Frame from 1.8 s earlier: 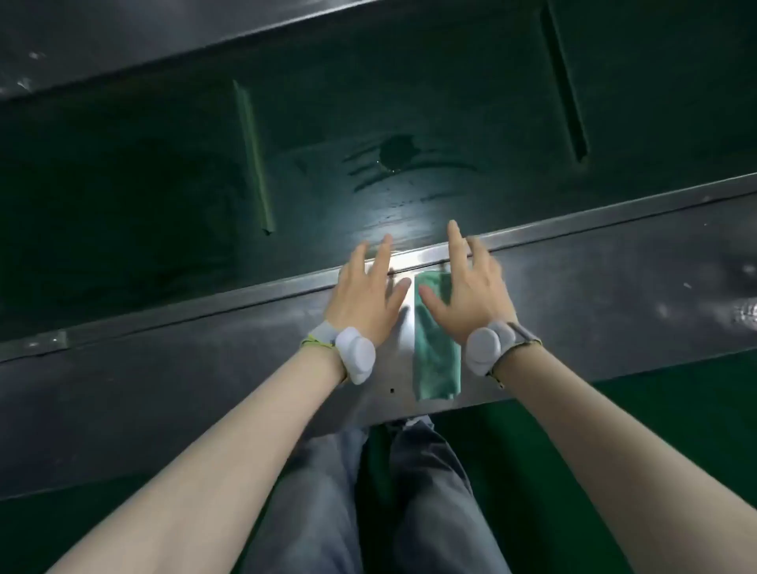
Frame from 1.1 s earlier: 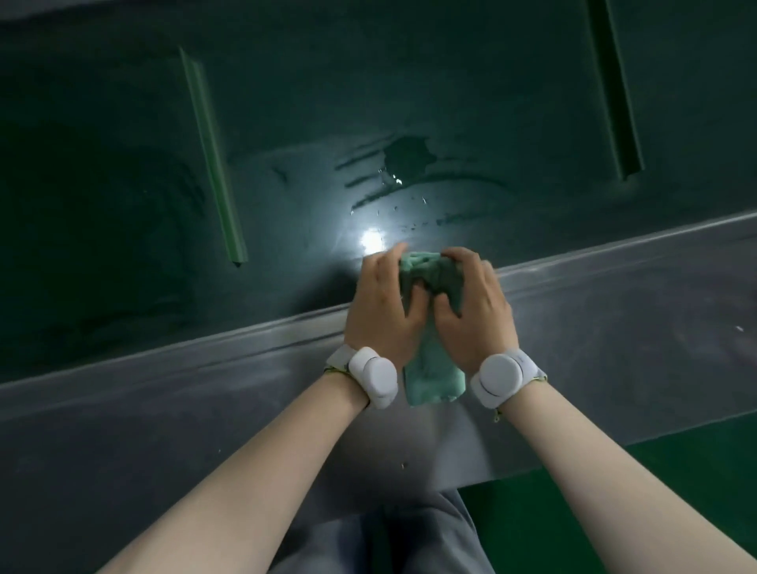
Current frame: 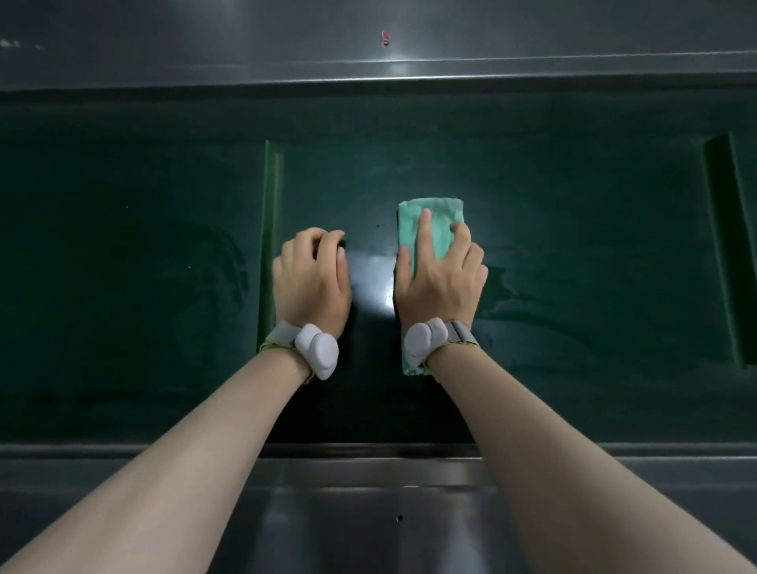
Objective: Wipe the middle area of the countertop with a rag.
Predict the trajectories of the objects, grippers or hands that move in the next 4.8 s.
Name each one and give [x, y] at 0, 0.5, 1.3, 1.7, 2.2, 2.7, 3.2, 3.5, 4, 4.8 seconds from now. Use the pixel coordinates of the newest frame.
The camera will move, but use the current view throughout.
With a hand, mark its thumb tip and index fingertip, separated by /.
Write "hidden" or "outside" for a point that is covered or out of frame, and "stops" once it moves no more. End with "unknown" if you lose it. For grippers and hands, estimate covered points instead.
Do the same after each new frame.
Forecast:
light green rag: [432, 284] [448, 277] [407, 289] [582, 302] [420, 323] [546, 313] [428, 313] [588, 300] [493, 295] [560, 261]
left hand: [333, 253]/[334, 239] [333, 263]/[337, 246] [332, 262]/[336, 234] [333, 272]/[338, 234] [336, 279]/[336, 241] [341, 278]/[339, 244] [349, 274]/[337, 244] [349, 273]/[338, 242] [352, 273]/[339, 242] [326, 238]/[328, 216]
right hand: [409, 252]/[432, 223] [444, 251]/[451, 212] [409, 267]/[406, 224] [576, 267]/[602, 228] [405, 292]/[404, 251] [531, 272]/[559, 238] [412, 297]/[408, 248] [579, 254]/[606, 233] [474, 281]/[480, 233] [542, 230]/[570, 191]

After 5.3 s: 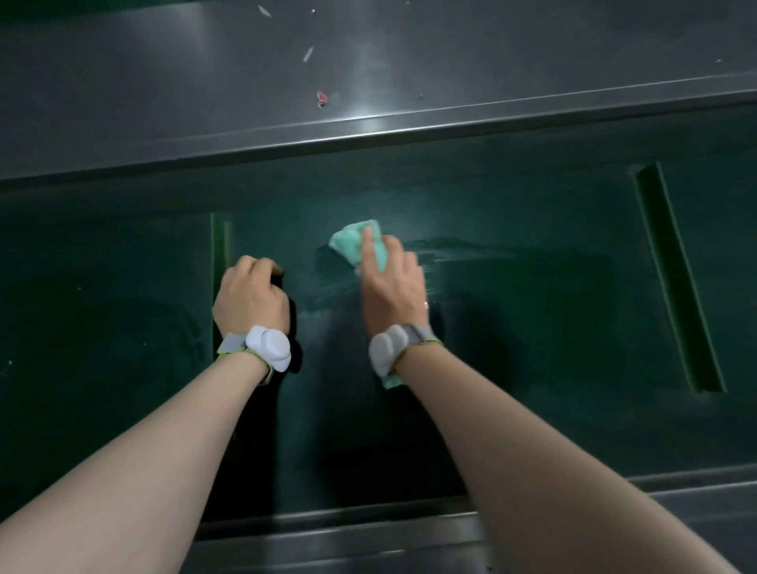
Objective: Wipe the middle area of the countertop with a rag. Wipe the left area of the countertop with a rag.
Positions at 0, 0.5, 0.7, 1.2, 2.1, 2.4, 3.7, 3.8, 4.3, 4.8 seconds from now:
light green rag: [384, 303] [440, 274] [320, 290] [439, 269] [340, 317] [370, 273] [281, 331] [282, 383] [465, 318] [322, 406]
left hand: [257, 291]/[276, 280] [263, 295]/[276, 273] [278, 292]/[278, 281] [273, 295]/[279, 277] [278, 301]/[282, 281] [214, 277]/[220, 243] [200, 302]/[199, 271] [201, 306]/[203, 278] [230, 322]/[232, 290] [204, 350]/[199, 331]
right hand: [376, 274]/[379, 234] [433, 242]/[448, 206] [303, 271]/[302, 232] [423, 241]/[436, 203] [322, 303]/[314, 268] [342, 243]/[348, 205] [268, 313]/[257, 269] [263, 381]/[253, 329] [453, 286]/[472, 249] [310, 393]/[305, 344]

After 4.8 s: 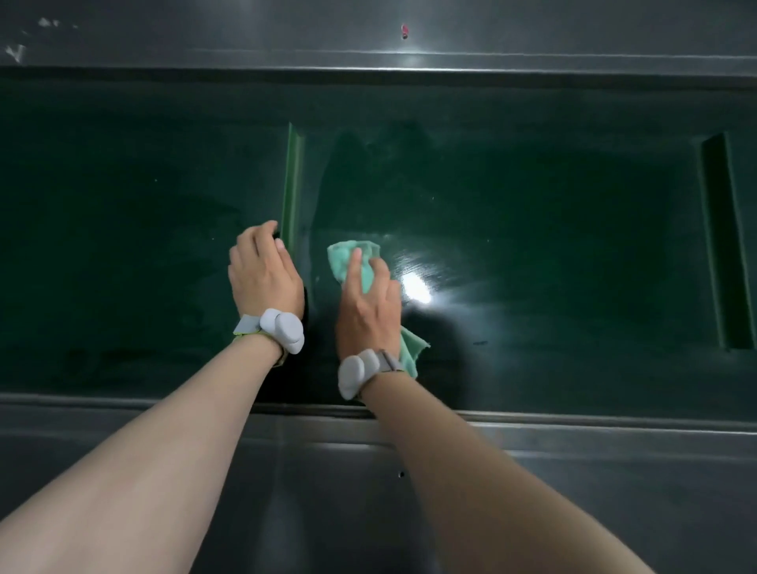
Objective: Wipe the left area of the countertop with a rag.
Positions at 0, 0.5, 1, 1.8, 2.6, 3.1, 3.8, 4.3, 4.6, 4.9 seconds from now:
light green rag: [374, 315] [553, 308] [500, 321] [659, 329] [670, 283] [508, 184] [614, 194] [348, 180] [494, 174] [524, 176]
left hand: [275, 245]/[270, 229] [338, 263]/[334, 241] [331, 275]/[326, 255] [381, 251]/[374, 230] [480, 231]/[467, 199] [470, 248]/[467, 201] [472, 222]/[458, 187] [327, 212]/[302, 165] [287, 191]/[268, 167] [286, 192]/[277, 173]
right hand: [365, 301]/[366, 256] [547, 282]/[568, 242] [488, 289]/[494, 251] [651, 287]/[683, 267] [682, 247]/[713, 224] [500, 176]/[504, 131] [607, 152]/[635, 129] [329, 157]/[334, 119] [492, 143]/[508, 103] [524, 141]/[549, 109]

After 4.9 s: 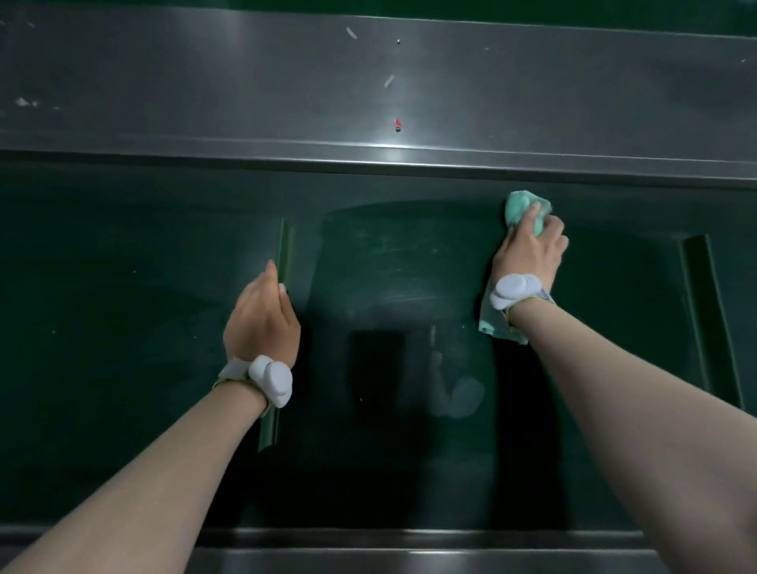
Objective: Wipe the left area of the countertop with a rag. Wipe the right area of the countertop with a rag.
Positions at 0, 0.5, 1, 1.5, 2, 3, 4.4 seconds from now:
light green rag: [518, 267] [327, 279] [408, 361] [496, 383] [465, 417] [478, 423] [165, 422]
left hand: [277, 288]/[267, 265] [269, 292]/[262, 264] [278, 316]/[264, 276] [286, 368]/[254, 329] [308, 391]/[279, 351] [393, 425]/[388, 404] [30, 417]/[34, 395]
right hand: [517, 235]/[541, 206] [308, 262]/[312, 222] [404, 351]/[392, 304] [482, 361]/[503, 320] [459, 402]/[460, 354] [461, 397]/[475, 360] [147, 378]/[175, 337]

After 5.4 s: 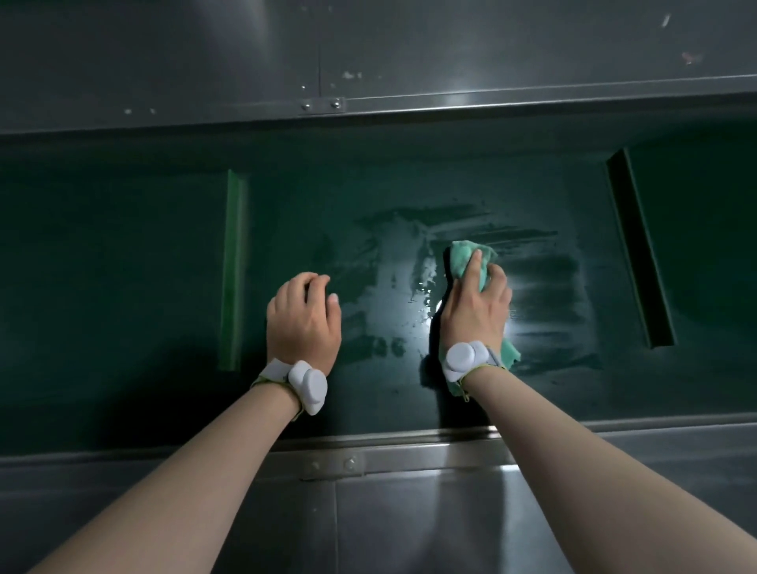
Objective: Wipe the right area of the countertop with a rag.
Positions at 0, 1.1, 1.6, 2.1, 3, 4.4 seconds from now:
light green rag: [475, 316] [381, 315] [447, 298] [335, 298] [341, 254] [490, 234]
left hand: [327, 297]/[320, 282] [287, 308]/[290, 281] [238, 243]/[230, 220] [229, 257]/[215, 228] [229, 253]/[219, 224] [244, 252]/[221, 219]
right hand: [462, 288]/[481, 257] [374, 295]/[367, 254] [435, 281]/[448, 240] [329, 279]/[327, 235] [338, 232]/[332, 191] [488, 214]/[496, 178]

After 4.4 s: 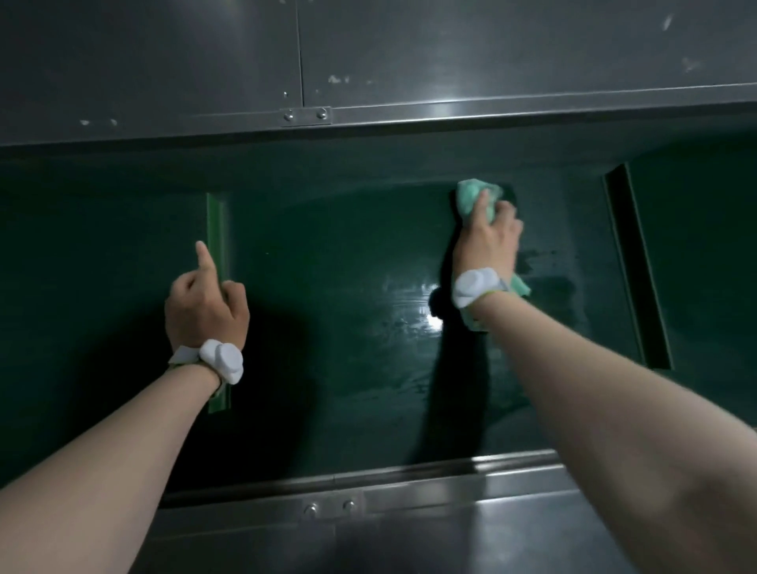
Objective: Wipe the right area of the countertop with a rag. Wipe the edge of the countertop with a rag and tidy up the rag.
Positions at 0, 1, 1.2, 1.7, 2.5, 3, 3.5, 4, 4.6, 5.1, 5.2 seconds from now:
light green rag: [485, 253] [468, 274] [427, 288] [560, 237] [599, 232] [439, 311] [586, 302] [416, 358] [453, 345] [325, 376] [328, 340]
left hand: [226, 282]/[198, 246] [352, 286]/[346, 266] [361, 297]/[358, 269] [360, 282]/[362, 265] [369, 295]/[368, 275] [373, 303]/[365, 277] [377, 311]/[363, 272] [350, 311]/[356, 263] [312, 340]/[313, 295] [192, 295]/[180, 254] [194, 303]/[186, 263]
right hand: [483, 233]/[491, 194] [465, 258]/[465, 215] [419, 271]/[412, 233] [559, 221]/[567, 179] [601, 210]/[614, 171] [428, 293]/[422, 256] [587, 285]/[598, 242] [407, 339]/[404, 297] [448, 331]/[459, 287] [311, 365]/[291, 328] [313, 329]/[297, 290]

